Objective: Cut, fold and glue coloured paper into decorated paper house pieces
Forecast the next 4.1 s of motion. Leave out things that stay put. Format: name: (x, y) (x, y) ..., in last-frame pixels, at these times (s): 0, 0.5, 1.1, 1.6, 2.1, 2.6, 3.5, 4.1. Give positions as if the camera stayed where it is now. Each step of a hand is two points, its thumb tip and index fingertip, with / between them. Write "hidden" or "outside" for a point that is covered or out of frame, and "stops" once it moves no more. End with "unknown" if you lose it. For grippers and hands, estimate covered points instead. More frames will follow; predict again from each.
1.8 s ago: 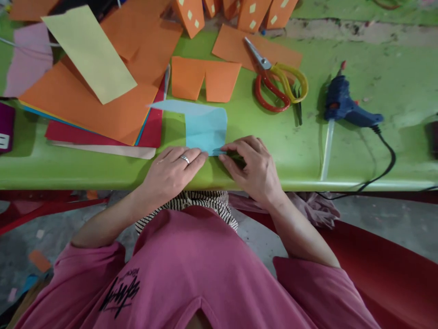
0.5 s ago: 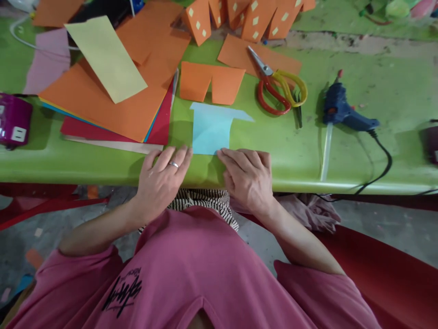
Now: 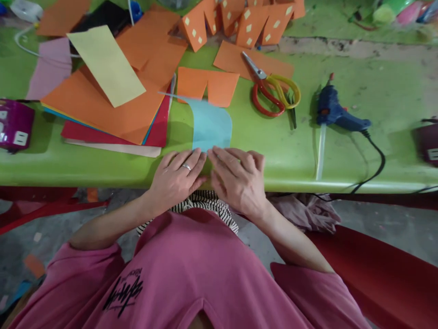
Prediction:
light blue paper sheet: (211, 125) (213, 124) (210, 130) (210, 134) (202, 125) (206, 129) (203, 136) (143, 126)
scissors with red and yellow handles: (270, 85) (270, 85) (270, 85) (270, 85) (270, 85) (270, 85) (303, 81) (325, 156)
left hand: (204, 173)/(206, 155) (212, 182)/(211, 154) (228, 189)/(221, 153) (193, 166)/(191, 150) (201, 169)/(199, 163) (200, 171)/(201, 168) (196, 174)/(193, 177) (204, 148)/(193, 151)
right hand: (215, 170)/(203, 152) (225, 170)/(221, 155) (226, 168)/(219, 155) (227, 170)/(221, 158) (224, 169)/(224, 158) (285, 146)/(286, 133) (296, 108)/(300, 99) (216, 178)/(243, 155)

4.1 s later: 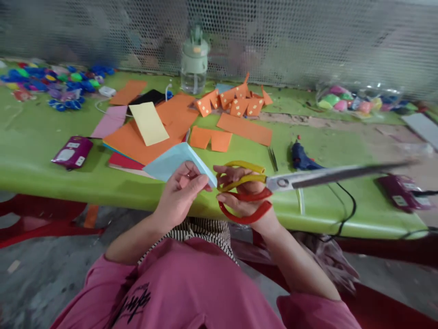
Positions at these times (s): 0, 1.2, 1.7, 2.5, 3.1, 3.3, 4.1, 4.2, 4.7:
light blue paper sheet: (174, 161) (167, 201) (160, 211) (176, 211) (183, 198) (182, 194) (169, 208) (170, 208) (167, 212)
scissors with red and yellow handles: (270, 185) (237, 199) (234, 219) (231, 224) (230, 225) (228, 225) (233, 230) (231, 230) (228, 230)
left hand: (207, 176)/(200, 178) (181, 163)/(178, 163) (185, 164)/(185, 165) (190, 195)/(194, 191) (191, 195)/(194, 192) (192, 199)/(197, 190) (187, 198)/(189, 194) (188, 201)/(190, 196) (186, 203)/(189, 200)
right hand: (214, 197)/(232, 184) (240, 229)/(226, 215) (260, 235)/(251, 243) (257, 240)/(244, 246) (250, 244)/(227, 244) (246, 242)/(220, 242) (246, 250)/(247, 248) (243, 253)/(247, 249) (232, 253)/(243, 253)

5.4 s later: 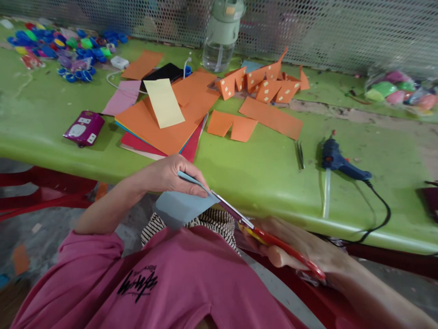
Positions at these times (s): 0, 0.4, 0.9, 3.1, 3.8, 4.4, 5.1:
light blue paper sheet: (185, 203) (187, 200) (183, 205) (189, 204) (188, 210) (190, 209) (192, 208)
scissors with red and yellow handles: (256, 232) (258, 231) (256, 231) hidden (249, 233) stops
left hand: (207, 197)/(207, 193) (208, 188)/(207, 185) (209, 199)/(207, 195) (206, 191)/(206, 184) (207, 195)/(206, 194) (207, 191)/(205, 187) (205, 193)/(205, 192)
right hand: (274, 259)/(269, 249) (278, 252)/(268, 251) (261, 257)/(268, 252) unknown

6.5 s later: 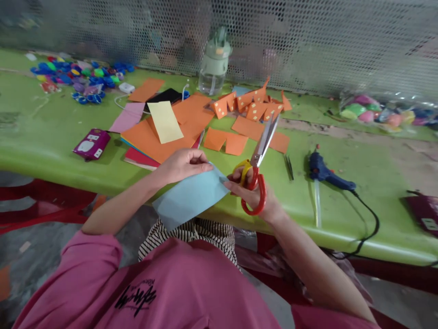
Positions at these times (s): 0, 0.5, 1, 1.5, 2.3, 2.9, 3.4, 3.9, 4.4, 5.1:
light blue paper sheet: (192, 196) (184, 168) (189, 168) (189, 113) (193, 115) stops
scissors with red and yellow handles: (255, 170) (261, 185) (262, 185) (262, 185) (262, 185) (262, 185) (262, 185) (257, 189) (267, 179) (253, 179)
narrow light blue paper strip: hidden (211, 142) (221, 143) (235, 140) (233, 138) (229, 144) (230, 142) (226, 141) (221, 134) (221, 131)
left hand: (215, 169)/(206, 170) (199, 134)/(191, 138) (209, 132)/(203, 135) (192, 87)/(189, 83) (236, 146)/(230, 147) (235, 136)/(227, 143) (235, 150)/(229, 154) (232, 148)/(224, 151) (230, 139)/(222, 145) (233, 140)/(221, 146)
right hand: (224, 182)/(235, 180) (262, 182)/(266, 173) (228, 147)/(229, 154) (242, 145)/(239, 151) (237, 143)/(236, 151) (235, 156)/(236, 159) (249, 179)/(249, 169) (259, 197)/(259, 189) (258, 193)/(257, 184) (237, 193)/(249, 176)

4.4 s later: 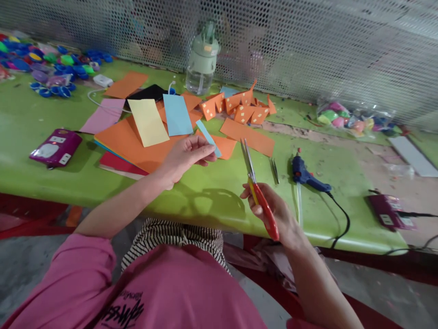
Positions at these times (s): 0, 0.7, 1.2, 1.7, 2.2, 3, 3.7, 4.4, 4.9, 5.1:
scissors with red and yellow handles: (255, 187) (241, 187) (241, 187) (241, 187) (241, 186) (240, 185) (241, 186) stops
narrow light blue paper strip: (209, 139) (208, 137) (210, 138) (211, 140) (212, 140) (213, 144) (214, 148) (216, 151) (218, 153) (218, 155)
left hand: (218, 145)/(210, 150) (221, 147)/(209, 152) (220, 150)/(211, 154) (222, 151)/(213, 155) (220, 152)/(213, 156) (223, 157)/(215, 160) (225, 161)/(217, 163) (227, 164)/(218, 165) stops
right hand: (246, 203)/(244, 190) (225, 202)/(237, 182) (225, 202)/(238, 186) (227, 202)/(237, 187) (227, 200)/(239, 187) (226, 197)/(240, 188) (228, 196)/(241, 191) (230, 195)/(241, 191) (231, 196)/(242, 194) (232, 195)/(243, 196)

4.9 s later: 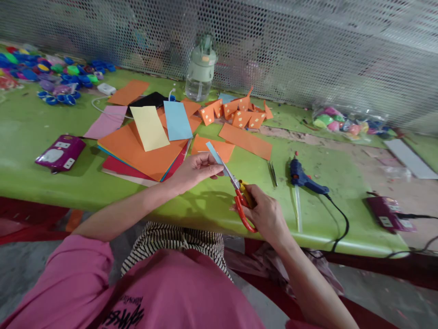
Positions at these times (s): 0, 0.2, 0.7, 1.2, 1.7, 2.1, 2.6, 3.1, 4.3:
scissors with red and yellow handles: (240, 190) (240, 190) (271, 190) (274, 185) stops
narrow light blue paper strip: (216, 156) (216, 159) (214, 156) (219, 160) (222, 166) (220, 168) (220, 173) (221, 173) (222, 166)
left hand: (225, 168)/(218, 169) (226, 168)/(219, 170) (222, 162)/(214, 166) (225, 169)/(217, 170) (226, 170)/(221, 173) (226, 176)/(223, 176) (224, 180)/(220, 181) (224, 179)/(217, 182) (218, 167)/(214, 167)
right hand: (230, 198)/(240, 197) (230, 198)/(241, 198) (271, 185)/(278, 182) (223, 175)/(219, 175) (222, 169)/(223, 169) (221, 168)/(222, 166) (220, 172)/(223, 172) (233, 162)/(224, 170) (228, 166)/(230, 169)

